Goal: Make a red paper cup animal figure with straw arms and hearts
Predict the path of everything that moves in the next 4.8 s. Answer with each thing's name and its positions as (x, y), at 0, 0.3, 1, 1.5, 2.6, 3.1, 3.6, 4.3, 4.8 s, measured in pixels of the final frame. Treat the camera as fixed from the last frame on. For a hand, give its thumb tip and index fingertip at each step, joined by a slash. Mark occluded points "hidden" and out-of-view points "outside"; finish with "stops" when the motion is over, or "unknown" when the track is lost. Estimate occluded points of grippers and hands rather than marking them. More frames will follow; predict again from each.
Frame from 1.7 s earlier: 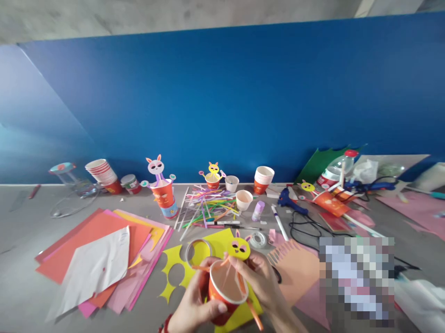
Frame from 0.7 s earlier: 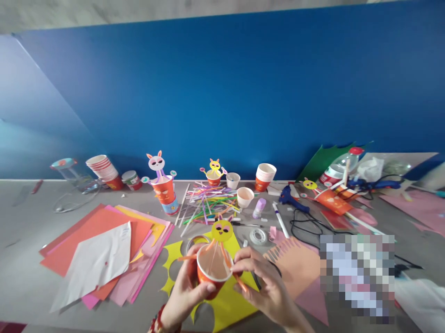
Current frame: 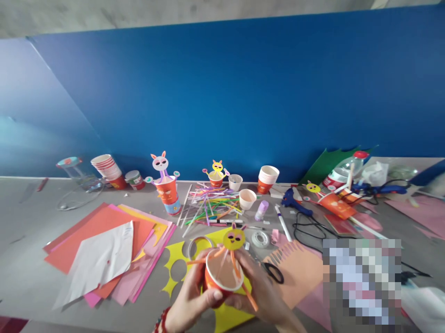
left hand: (218, 292)/(217, 252) (211, 279)/(213, 251) (206, 263)/(212, 266) (208, 271)/(217, 249) (212, 291)/(214, 252) (223, 301)/(224, 260) (228, 290)/(227, 258) (215, 279)/(217, 254) (199, 261)/(209, 252)
right hand: (224, 305)/(222, 248) (232, 288)/(232, 245) (235, 293)/(232, 251) (230, 293)/(234, 249) (239, 278)/(236, 266) (228, 259)/(225, 256) (227, 269)/(224, 266) (225, 277)/(221, 257) (227, 272)/(221, 257)

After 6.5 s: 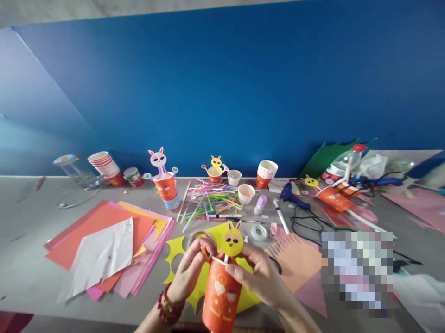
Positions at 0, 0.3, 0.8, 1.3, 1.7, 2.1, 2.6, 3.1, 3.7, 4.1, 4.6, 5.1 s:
red paper cup figure with yellow bunny head and orange straw arms: (222, 289) (224, 288) (222, 283) (229, 291) (221, 276) (219, 272) (216, 273) (222, 279) (226, 273) (221, 270) (215, 257) (215, 251)
left hand: (200, 253)/(211, 257) (202, 257)/(210, 254) (212, 275)/(223, 243) (213, 274)/(226, 252) (207, 270)/(216, 243) (205, 260)/(211, 241) (203, 261)/(211, 244) (214, 284)/(221, 247) (226, 285)/(223, 244) (215, 277)/(217, 240) (213, 264)/(207, 230) (217, 263)/(210, 232)
right hand: (228, 263)/(222, 259) (230, 262)/(223, 256) (246, 264)/(231, 264) (229, 267)/(223, 265) (242, 251)/(237, 252) (237, 276)/(234, 267) (234, 279)/(233, 271) (230, 252)/(228, 251) (227, 243)/(229, 244) (229, 243)/(226, 240) (237, 249)/(230, 248) (216, 271)/(216, 243)

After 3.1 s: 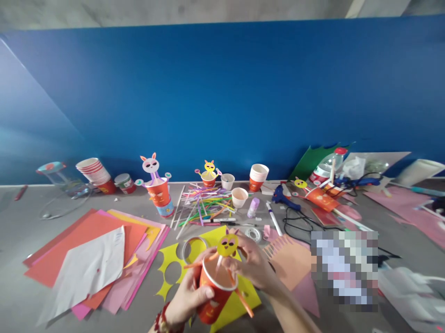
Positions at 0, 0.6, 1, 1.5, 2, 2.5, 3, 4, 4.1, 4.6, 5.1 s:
red paper cup figure with yellow bunny head and orange straw arms: (216, 285) (220, 278) (216, 276) (209, 263) (210, 256) (169, 229) (170, 241) (209, 269) stops
blue hot glue gun: (283, 198) (283, 198) (283, 198) (283, 198) (283, 198) (283, 198) (283, 198) (282, 195) (281, 195) (281, 195) (292, 186)
left hand: (208, 290)/(215, 252) (221, 291)/(218, 249) (210, 283)/(211, 245) (207, 270)/(201, 236) (211, 268)/(204, 237) (174, 237)/(167, 221) (171, 241)/(169, 231) (204, 279)/(203, 241) (206, 282)/(205, 242) (205, 280)/(206, 241) (205, 278)/(207, 241)
right hand: (223, 256)/(222, 255) (221, 247)/(223, 248) (223, 248)/(220, 244) (231, 253)/(225, 252) (210, 277)/(211, 248) (223, 263)/(221, 253) (231, 261)/(229, 255) (288, 200)/(288, 195) (281, 197)/(283, 192) (281, 197)/(283, 192) (288, 190)/(291, 186)

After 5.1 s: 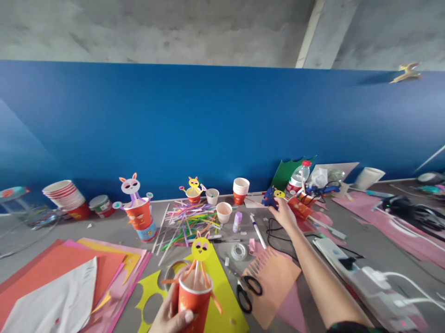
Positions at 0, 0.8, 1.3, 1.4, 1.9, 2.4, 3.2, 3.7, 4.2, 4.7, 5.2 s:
red paper cup figure with yellow bunny head and orange straw arms: (195, 295) (189, 285) (186, 285) (187, 284) (188, 283) (187, 284) (185, 285) (192, 289) (197, 294) (200, 295) (201, 296)
blue hot glue gun: (270, 198) (248, 264) (241, 276) (241, 275) (238, 274) (238, 274) (239, 275) (240, 280) (247, 290) (243, 285) (241, 281)
left hand: (186, 309)/(191, 264) (190, 305)/(183, 257) (185, 295)/(179, 259) (186, 296)/(179, 259) (187, 298)/(181, 260) (186, 297)/(180, 260) (184, 297)/(178, 260) (189, 297)/(187, 258) (192, 303)/(192, 259) (193, 316)/(196, 261) (194, 322)/(197, 263)
right hand: (268, 201)/(270, 197) (250, 273)/(243, 263) (243, 287)/(245, 291) (242, 285)/(245, 291) (240, 282)/(249, 292) unknown

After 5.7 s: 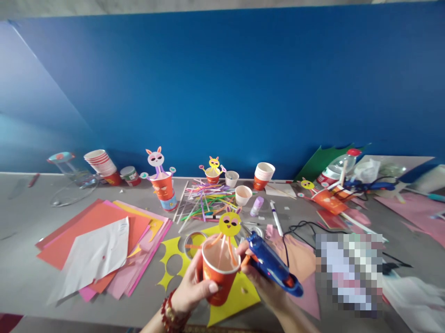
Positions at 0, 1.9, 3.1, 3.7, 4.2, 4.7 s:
red paper cup figure with yellow bunny head and orange straw arms: (220, 267) (223, 256) (242, 293) (245, 301) (247, 307) (239, 296)
blue hot glue gun: hidden (305, 250) hidden (250, 234) (253, 242) (290, 258)
left hand: (212, 288)/(216, 239) (220, 274)/(227, 280) (237, 330)/(240, 322) outside/(237, 331) outside outside/(237, 325)

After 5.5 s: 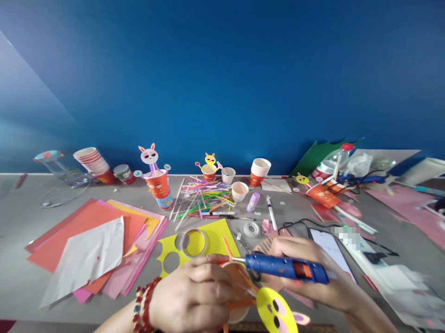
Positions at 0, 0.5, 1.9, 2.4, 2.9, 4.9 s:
blue hot glue gun: (285, 267) (285, 268) hidden (289, 271) (281, 238) hidden
left hand: (232, 332)/(234, 320) outside/(243, 320) outside/(233, 324) outside/(229, 325) outside/(232, 328) (240, 329)/(225, 295)

